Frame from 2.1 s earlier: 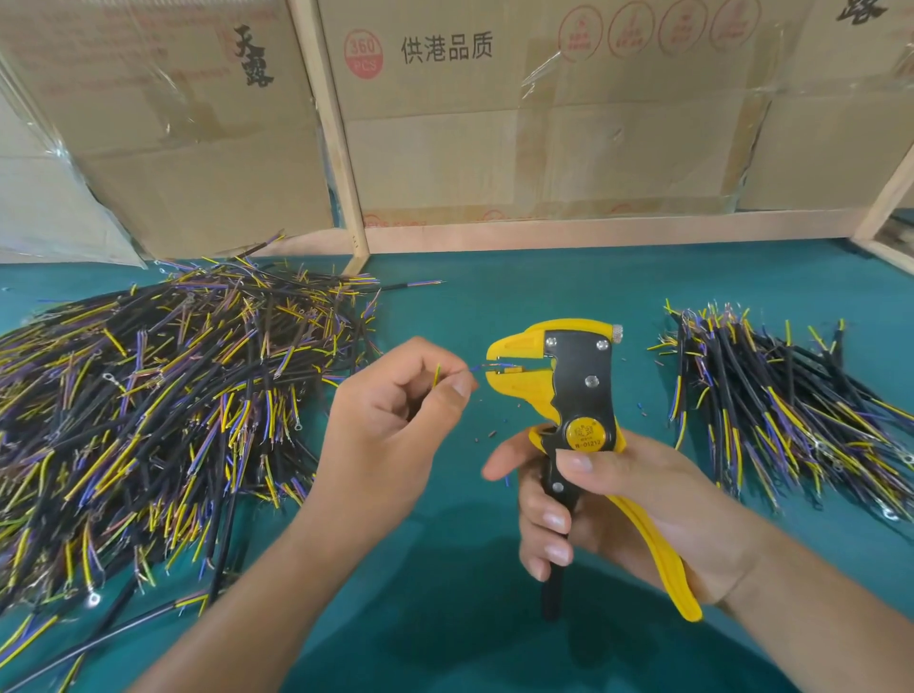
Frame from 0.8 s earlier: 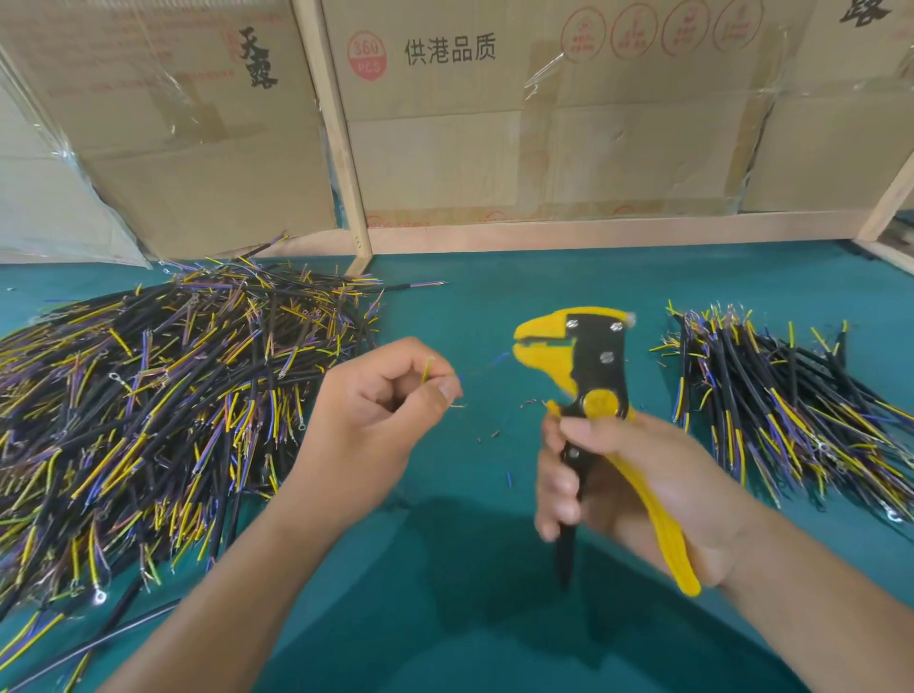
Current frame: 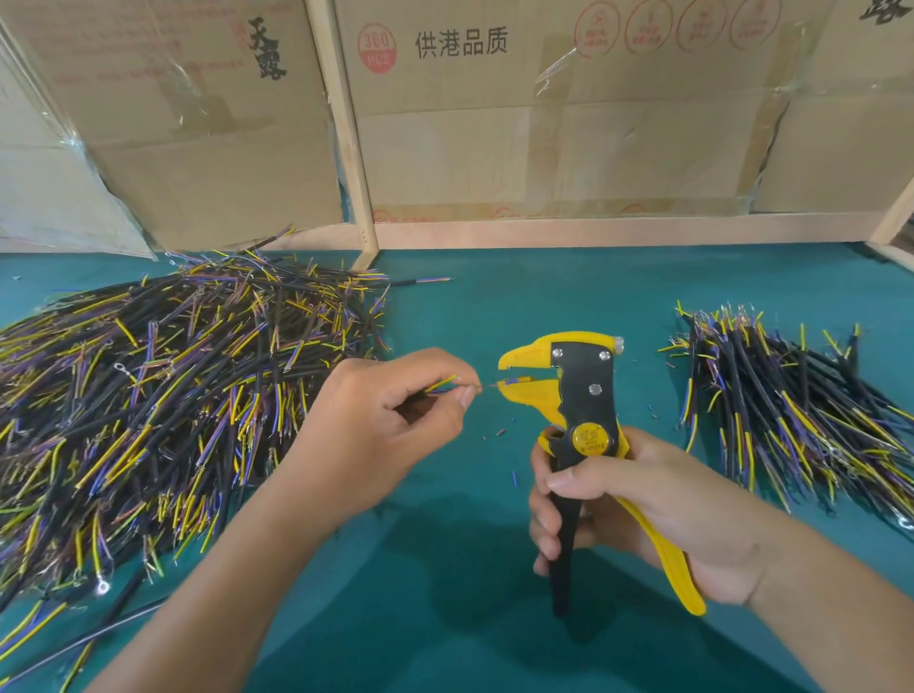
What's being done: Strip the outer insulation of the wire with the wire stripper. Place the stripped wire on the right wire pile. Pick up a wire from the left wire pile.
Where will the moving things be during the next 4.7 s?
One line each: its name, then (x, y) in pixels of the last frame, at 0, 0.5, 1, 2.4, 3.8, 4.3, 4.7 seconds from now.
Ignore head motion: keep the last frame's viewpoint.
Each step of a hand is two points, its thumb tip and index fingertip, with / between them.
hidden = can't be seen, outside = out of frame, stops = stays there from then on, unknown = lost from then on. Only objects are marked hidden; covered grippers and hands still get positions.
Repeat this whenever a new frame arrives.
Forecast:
yellow and black wire stripper: (588, 442) (588, 451) (591, 439) (586, 428) (587, 480) (573, 442) (570, 440)
black wire with colored cores: (426, 396) (424, 394) (428, 405) (379, 366) hidden hidden hidden
left hand: (463, 388)/(465, 402) (463, 387)/(464, 403) (471, 395)/(470, 412) (412, 344)/(416, 372) (770, 309)/(724, 323) (367, 369)/(372, 377) (315, 384)/(350, 382)
right hand: (542, 490)/(543, 499) (533, 476)/(546, 505) (524, 453)/(576, 500) (536, 430)/(534, 465) (557, 437)/(557, 470) (535, 435)/(530, 470) (538, 433)/(526, 468)

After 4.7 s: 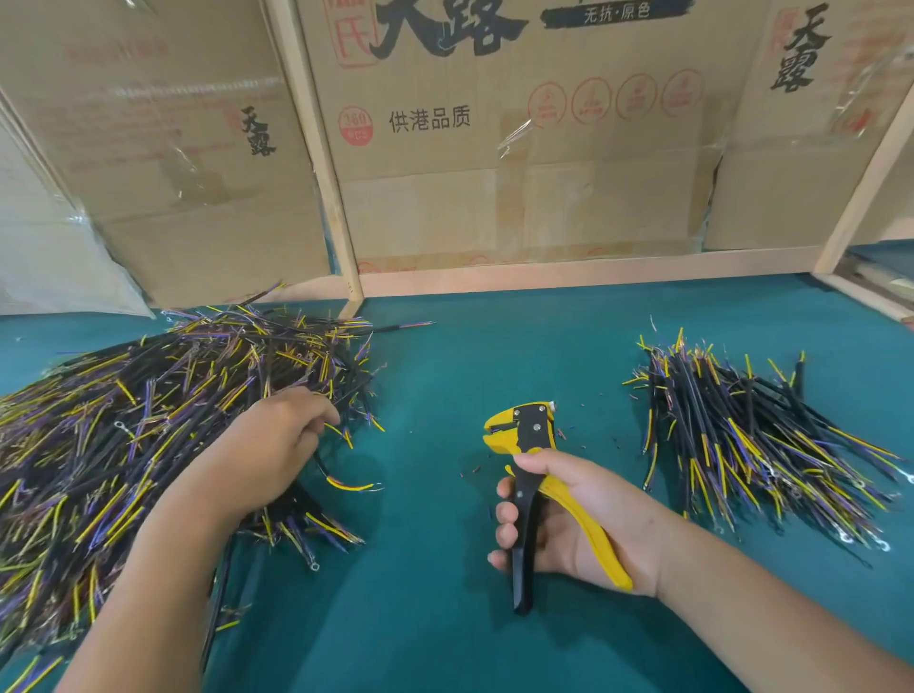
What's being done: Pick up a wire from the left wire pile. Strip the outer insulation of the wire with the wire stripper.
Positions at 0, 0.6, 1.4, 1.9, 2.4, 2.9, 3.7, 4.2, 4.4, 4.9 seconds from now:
yellow and black wire stripper: (534, 474) (534, 474) (532, 471) (532, 472) (529, 472) (532, 473) (533, 473) (560, 438) (550, 448) (540, 461)
black wire with colored cores: hidden (317, 420) (377, 395) (396, 387) (388, 390) (404, 422) (410, 424) (407, 425) (407, 430) (416, 439)
left hand: (301, 432)/(334, 428) (329, 425)/(320, 423) (381, 403)/(388, 379) (413, 389)/(407, 400) (410, 382)/(409, 392) (417, 387)/(434, 401) (436, 405)/(459, 397) (436, 412)/(454, 409) (439, 417)/(456, 412) (448, 426)/(463, 423)
right hand: (504, 470)/(497, 503) (502, 470)/(496, 505) (501, 471)/(495, 505) (500, 469)/(495, 506) (501, 472)/(495, 504) (499, 469)/(493, 505) (502, 473)/(496, 506) (526, 438)/(512, 469) (516, 458)/(506, 487) (506, 475)/(500, 503)

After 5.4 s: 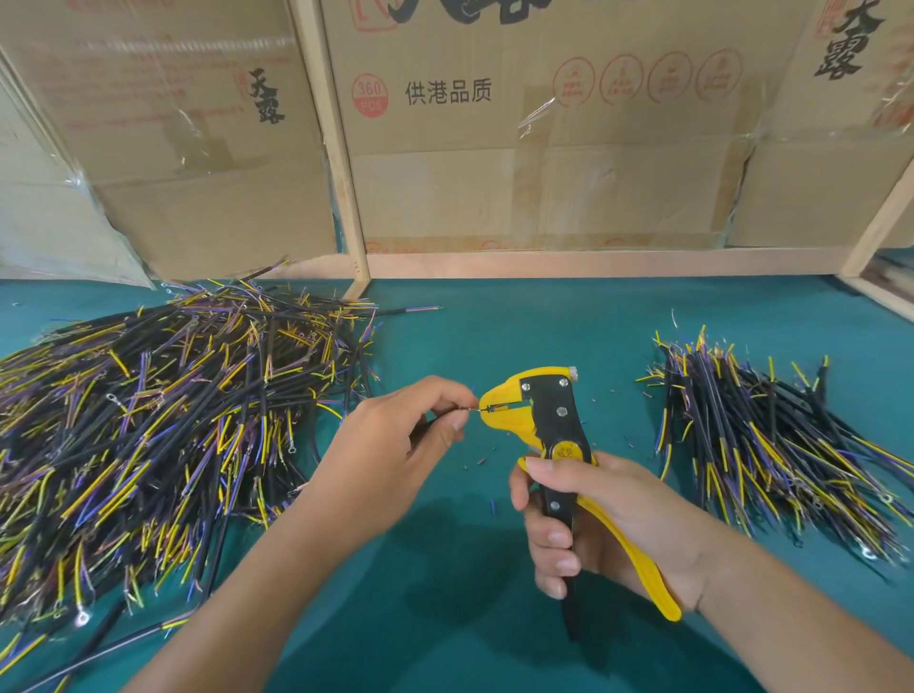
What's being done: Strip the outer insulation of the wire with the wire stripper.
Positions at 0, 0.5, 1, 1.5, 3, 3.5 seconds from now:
black wire with colored cores: (423, 427) (433, 419) (399, 421) (390, 420) (400, 424) (409, 426)
left hand: (458, 417)/(473, 412) (457, 420)/(473, 392) (442, 410)/(441, 424) (433, 401)/(434, 406) (441, 413)/(435, 420) (451, 415)/(448, 419)
right hand: (517, 467)/(511, 503) (515, 445)/(551, 495) (520, 448)/(526, 495) (509, 474)/(502, 509) (512, 483)/(497, 516) (519, 463)/(513, 501)

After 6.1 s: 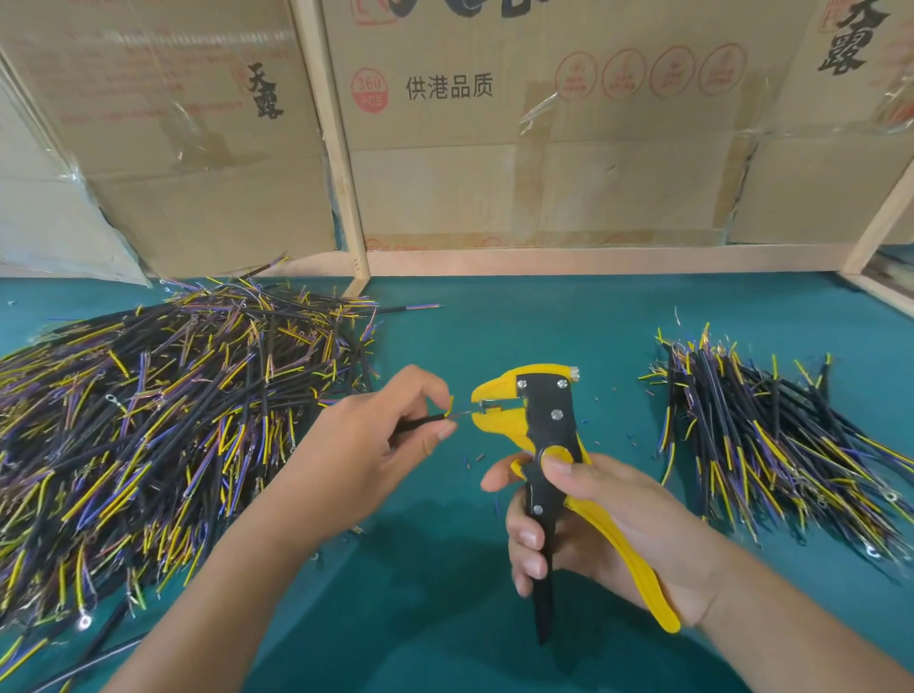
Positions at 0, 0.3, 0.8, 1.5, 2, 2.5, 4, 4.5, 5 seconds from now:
yellow and black wire stripper: (556, 464) (553, 463) (604, 417) (564, 449) (551, 463) (561, 479) hidden (580, 468) hidden
black wire with colored cores: (404, 427) (406, 430) (338, 388) (410, 404) (417, 404) (430, 415) (438, 412) (425, 398) (440, 416)
left hand: (451, 427)/(441, 408) (446, 433)/(441, 427) (374, 382)/(370, 380) (444, 389)/(442, 383) (446, 399)/(443, 415) (454, 416)/(458, 428) (448, 391)/(456, 423) (431, 384)/(440, 416) (452, 397)/(461, 431)
right hand: (517, 463)/(464, 488) (524, 473)/(481, 495) (578, 437)/(530, 442) (534, 469)/(492, 473) (525, 485)/(480, 489) (516, 491)/(476, 514) unknown

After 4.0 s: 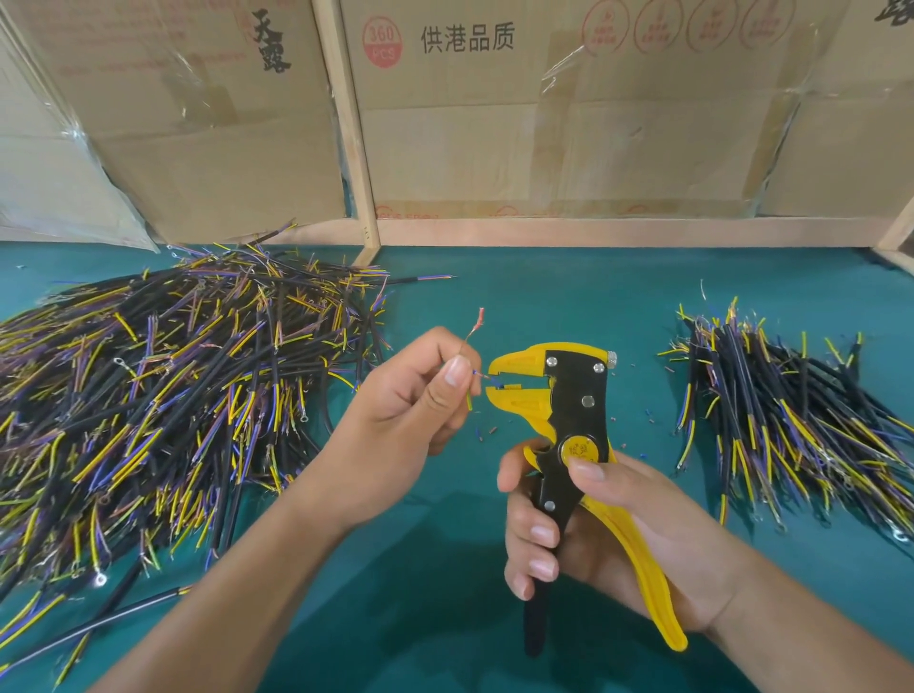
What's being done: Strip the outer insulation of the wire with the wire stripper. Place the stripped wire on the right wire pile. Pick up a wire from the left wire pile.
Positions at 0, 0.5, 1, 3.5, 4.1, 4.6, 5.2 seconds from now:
yellow and black wire stripper: hidden (605, 441) hidden (573, 469) (560, 457) stops
black wire with colored cores: (454, 380) (441, 365) (457, 385) hidden hidden hidden hidden
left hand: (466, 359)/(472, 393) (448, 351)/(456, 385) (469, 365)/(478, 400) (698, 283)/(684, 282) (328, 451)/(336, 446) (312, 399)/(308, 385) (253, 514)/(196, 516)

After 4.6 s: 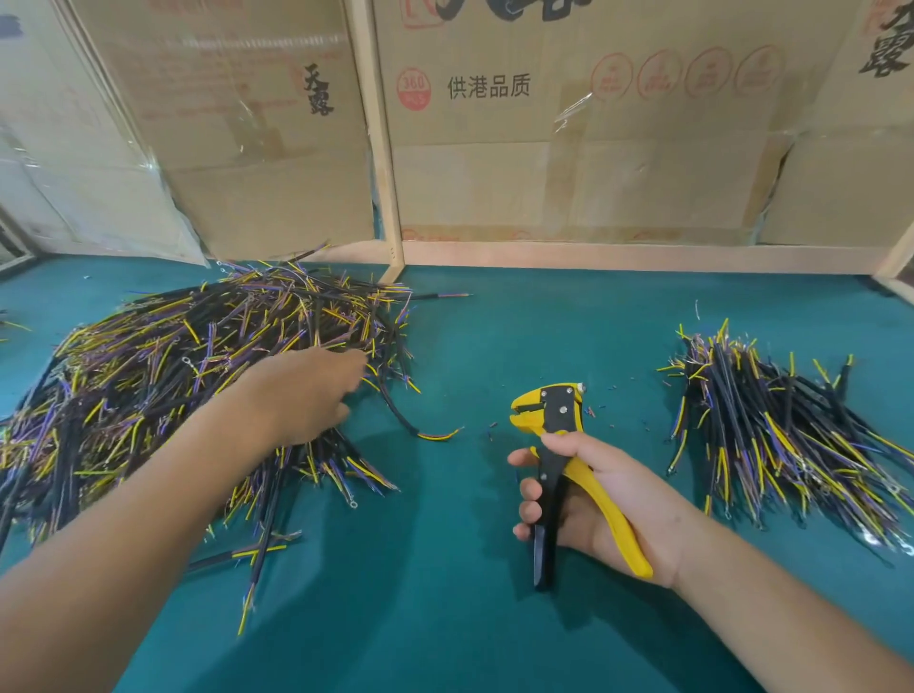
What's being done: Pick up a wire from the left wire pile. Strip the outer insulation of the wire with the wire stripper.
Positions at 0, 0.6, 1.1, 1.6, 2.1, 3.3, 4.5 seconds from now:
yellow and black wire stripper: (561, 454) (558, 453) (558, 454) (558, 454) (558, 455) (568, 443) (608, 417)
black wire with colored cores: (267, 532) (271, 528) (378, 477) (519, 434) (506, 424) (498, 461) (501, 452)
left hand: (345, 398)/(342, 386) (291, 496)/(247, 492) (390, 454)/(394, 434) (520, 415)/(518, 395) (501, 394)/(497, 383) (529, 447)/(527, 432) (526, 431)/(540, 443)
right hand: (528, 444)/(502, 468) (528, 445)/(501, 470) (530, 441)/(502, 469) (529, 440)/(501, 458) (523, 442)/(497, 468) (537, 447)/(522, 449) (565, 424)/(560, 412)

